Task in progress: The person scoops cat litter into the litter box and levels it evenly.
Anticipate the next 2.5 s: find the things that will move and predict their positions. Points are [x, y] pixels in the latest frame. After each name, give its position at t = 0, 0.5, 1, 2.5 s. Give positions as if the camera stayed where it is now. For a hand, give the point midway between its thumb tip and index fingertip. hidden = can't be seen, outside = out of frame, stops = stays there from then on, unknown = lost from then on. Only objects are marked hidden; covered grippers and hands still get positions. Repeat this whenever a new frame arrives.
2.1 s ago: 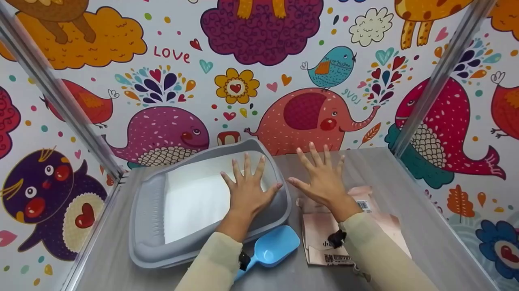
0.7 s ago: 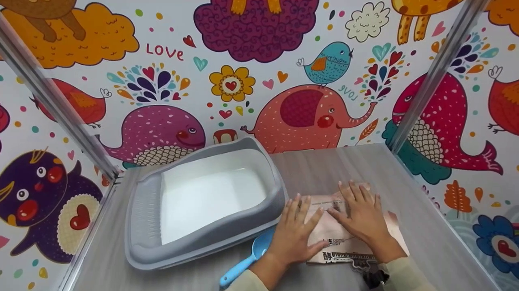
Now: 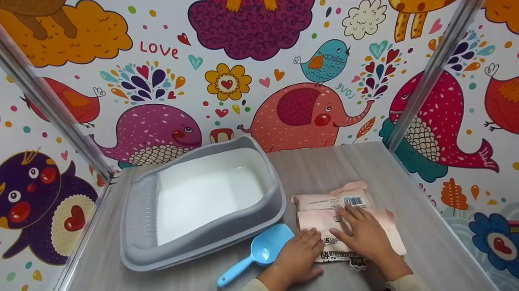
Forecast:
piano-key patterned bag clip: [347, 258] [347, 258] [339, 251] [347, 248]
left hand: [324, 259] [319, 258] [317, 254] [315, 253]
right hand: [335, 222] [335, 235] [340, 249] [360, 256]

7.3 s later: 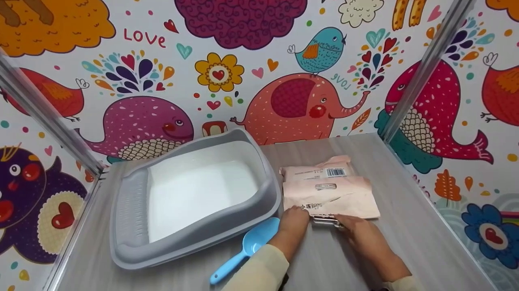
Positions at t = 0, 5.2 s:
piano-key patterned bag clip: [327, 221] [337, 254]
right hand: [338, 226] [369, 201]

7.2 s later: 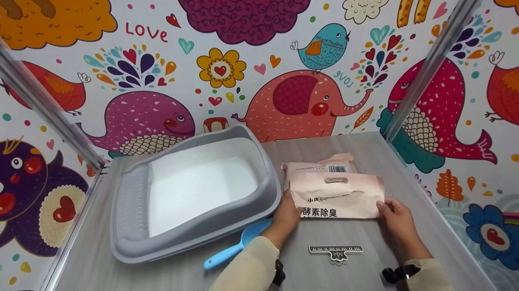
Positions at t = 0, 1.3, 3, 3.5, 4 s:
pink cat litter bag: [332, 188] [334, 199] [333, 211] [329, 205] [328, 200]
left hand: [294, 202] [303, 229] unknown
right hand: [378, 207] [387, 218] [344, 231] [341, 223] [338, 218]

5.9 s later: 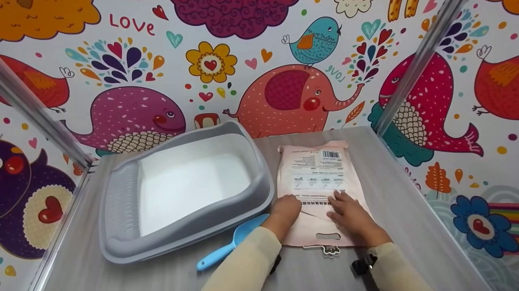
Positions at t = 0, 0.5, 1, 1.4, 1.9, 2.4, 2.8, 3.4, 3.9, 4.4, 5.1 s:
right hand: [328, 209] [328, 212] [329, 211] [332, 216] [332, 219] [331, 220] [330, 220] [330, 219] [327, 219] [328, 214] [328, 215]

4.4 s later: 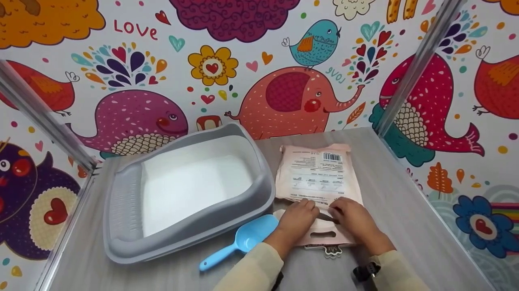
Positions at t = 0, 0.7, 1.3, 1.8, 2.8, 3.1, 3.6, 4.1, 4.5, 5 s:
left hand: [311, 218] [302, 215] [302, 218] [301, 217] [301, 215] [297, 212] [296, 213] [294, 214] [292, 211] [285, 209]
right hand: [329, 215] [330, 215] [331, 212] [333, 206] [337, 193] [335, 195] [333, 196] [329, 198] stops

